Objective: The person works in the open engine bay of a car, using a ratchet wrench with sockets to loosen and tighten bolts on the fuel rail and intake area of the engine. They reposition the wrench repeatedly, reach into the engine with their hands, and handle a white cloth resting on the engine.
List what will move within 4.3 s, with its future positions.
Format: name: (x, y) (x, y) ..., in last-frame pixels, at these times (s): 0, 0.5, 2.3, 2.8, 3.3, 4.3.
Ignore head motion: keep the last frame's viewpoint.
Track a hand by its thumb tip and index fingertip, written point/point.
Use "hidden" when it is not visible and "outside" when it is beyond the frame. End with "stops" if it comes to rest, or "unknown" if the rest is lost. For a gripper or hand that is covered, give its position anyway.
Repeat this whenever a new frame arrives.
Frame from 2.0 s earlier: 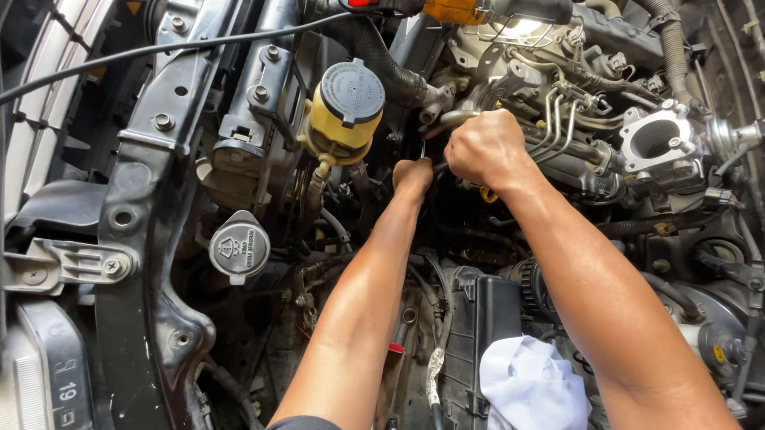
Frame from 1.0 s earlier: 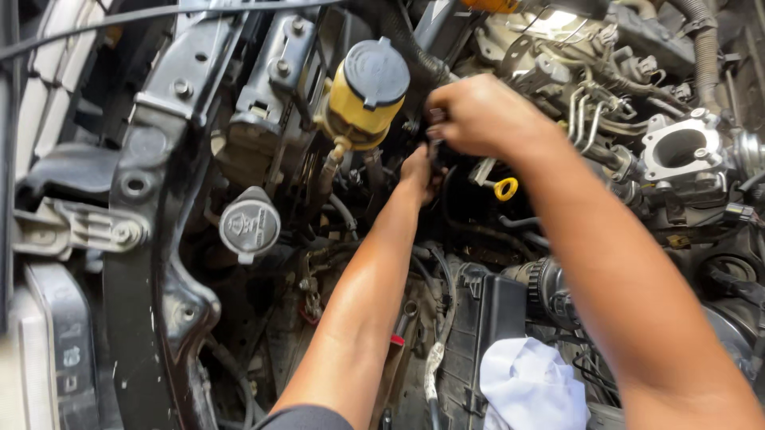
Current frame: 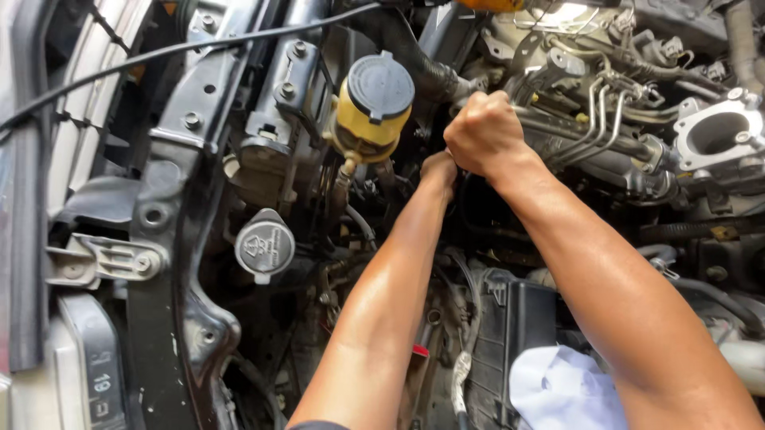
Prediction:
chrome ratchet wrench: (450, 151) (452, 152) (489, 144) (489, 151) (478, 135) (457, 162)

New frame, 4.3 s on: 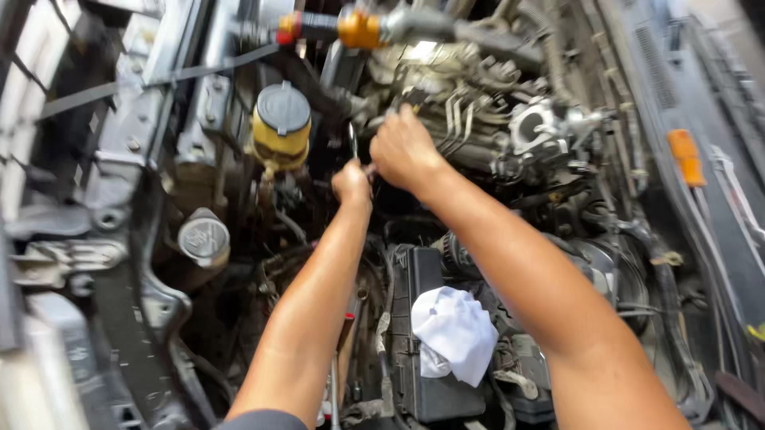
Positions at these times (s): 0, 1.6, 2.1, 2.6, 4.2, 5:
chrome ratchet wrench: (368, 168) hidden hidden (418, 298) (424, 278) (408, 309)

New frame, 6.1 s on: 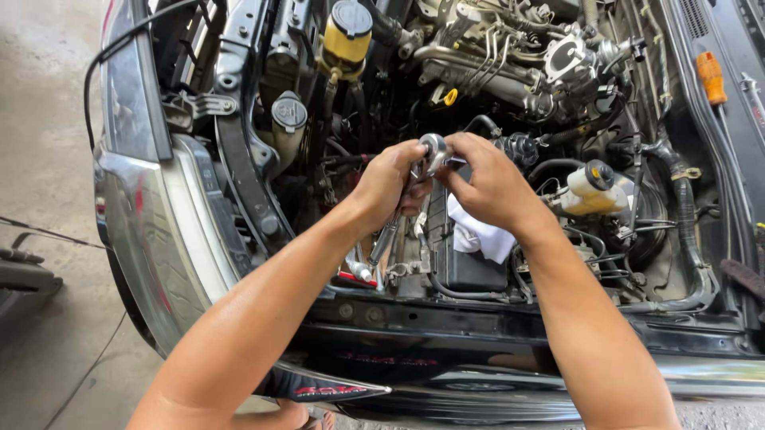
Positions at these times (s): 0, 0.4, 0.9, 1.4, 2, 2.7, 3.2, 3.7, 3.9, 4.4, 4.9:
chrome ratchet wrench: (409, 191) (395, 178) (363, 191) (349, 201) (365, 192) (442, 153) (260, 91) (397, 154) (349, 114) (375, 170) (385, 178)
chrome extension bar with socket: (421, 171) (442, 147) (395, 132) (381, 154) (408, 141) (494, 122) (329, 112) (453, 208) (419, 239) hidden hidden
short chrome socket: hidden hidden hidden hidden hidden hidden (583, 184) (476, 204) (482, 193) (494, 171) (503, 155)
white cloth: (480, 233) (480, 233) (480, 233) (480, 233) (480, 233) (479, 210) (480, 191) stops
left hand: (418, 148)/(430, 166) (388, 153)/(407, 172) (329, 154)/(359, 170) (333, 171)/(349, 187) (333, 148)/(366, 176) (443, 131)/(456, 141) (362, 116)/(348, 127) (386, 132)/(388, 144) (336, 96)/(348, 104) (378, 134)/(381, 144) (394, 146)/(395, 153)
right hand: (439, 172)/(443, 148) (447, 176)/(475, 140) (413, 224)/(415, 202) (426, 216)/(425, 209) (391, 246)/(392, 234) (500, 174)/(508, 158) (536, 203)/(541, 194) (465, 215)/(465, 205) (435, 243)/(440, 236) (365, 281)/(375, 279) (519, 143)/(510, 146)

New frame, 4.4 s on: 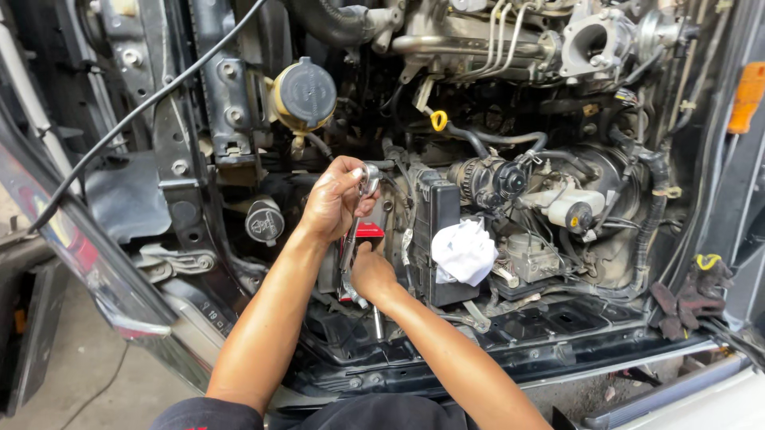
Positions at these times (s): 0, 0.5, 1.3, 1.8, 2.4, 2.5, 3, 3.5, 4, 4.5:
chrome ratchet wrench: (359, 213) (369, 210) (360, 214) (362, 214) (363, 213) (367, 213) (381, 215) (382, 214) (479, 187) (562, 106)
short chrome socket: (481, 182) (495, 138) (509, 72) hidden hidden hidden hidden (416, 187) hidden hidden
left hand: (356, 169)/(360, 170) (375, 170)/(377, 171) (361, 176)/(362, 178) (366, 176)/(365, 176) (369, 176)/(368, 175) (372, 176)/(371, 174) (384, 169)/(388, 169) (384, 172)/(391, 171) (452, 153)/(461, 146) (515, 75)/(538, 80)
right hand: (359, 263)/(367, 255) (515, 126)/(505, 126) (530, 55)/(520, 55) (531, 59)/(531, 54) (529, 54)/(533, 55) (526, 59)/(527, 59) (486, 137)/(476, 128) (420, 176)/(417, 175) (492, 242)/(491, 230) (587, 122)/(599, 115)

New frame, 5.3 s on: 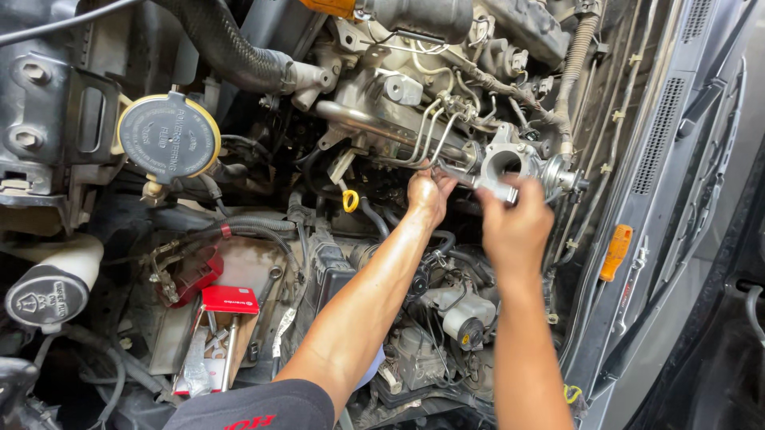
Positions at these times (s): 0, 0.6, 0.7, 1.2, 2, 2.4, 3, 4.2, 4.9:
chrome ratchet wrench: (469, 179) (441, 209) (448, 207) (449, 209) (442, 192) (441, 190) (460, 187) (449, 191) (443, 194)
right hand: (483, 186)/(500, 179) (445, 239)/(461, 244) (455, 229)/(469, 229) (466, 218)/(482, 222) (444, 208)/(444, 232) (444, 202)/(448, 212) (471, 192)/(486, 211) (455, 200)/(457, 224) (448, 208)/(445, 233)

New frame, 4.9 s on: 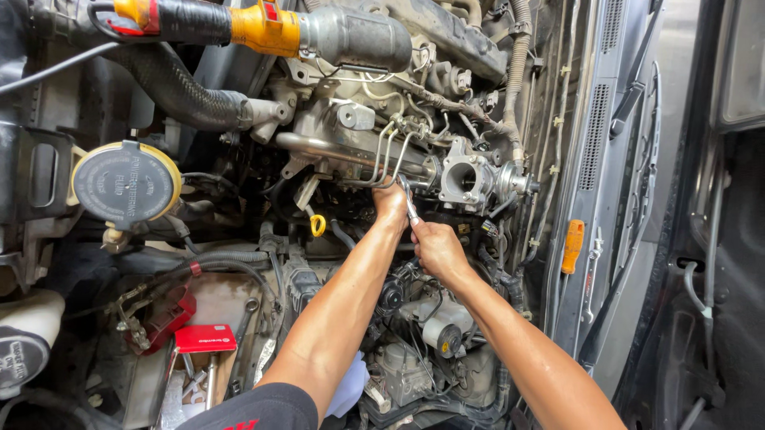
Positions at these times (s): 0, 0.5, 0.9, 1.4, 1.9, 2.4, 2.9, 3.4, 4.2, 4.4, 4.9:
chrome ratchet wrench: (410, 207) (417, 204) (445, 158) (429, 152) (431, 140) (432, 148) (430, 183) (432, 142) (418, 184) (419, 188) (409, 194)
left hand: (386, 164)/(403, 177) (387, 163)/(400, 173) (423, 167)/(421, 157) (398, 134)/(399, 135) (425, 151)/(406, 142) (416, 147)/(398, 146) (418, 150)/(405, 150) stops
right hand: (416, 219)/(416, 244) (427, 225)/(439, 232) (459, 174)/(469, 180) (439, 156)/(452, 154) (438, 134)/(457, 127) (441, 144)/(460, 139) (435, 195)/(453, 191) (446, 128)/(458, 131) (423, 193)/(434, 190) (424, 201)/(435, 197) (408, 209)/(424, 208)

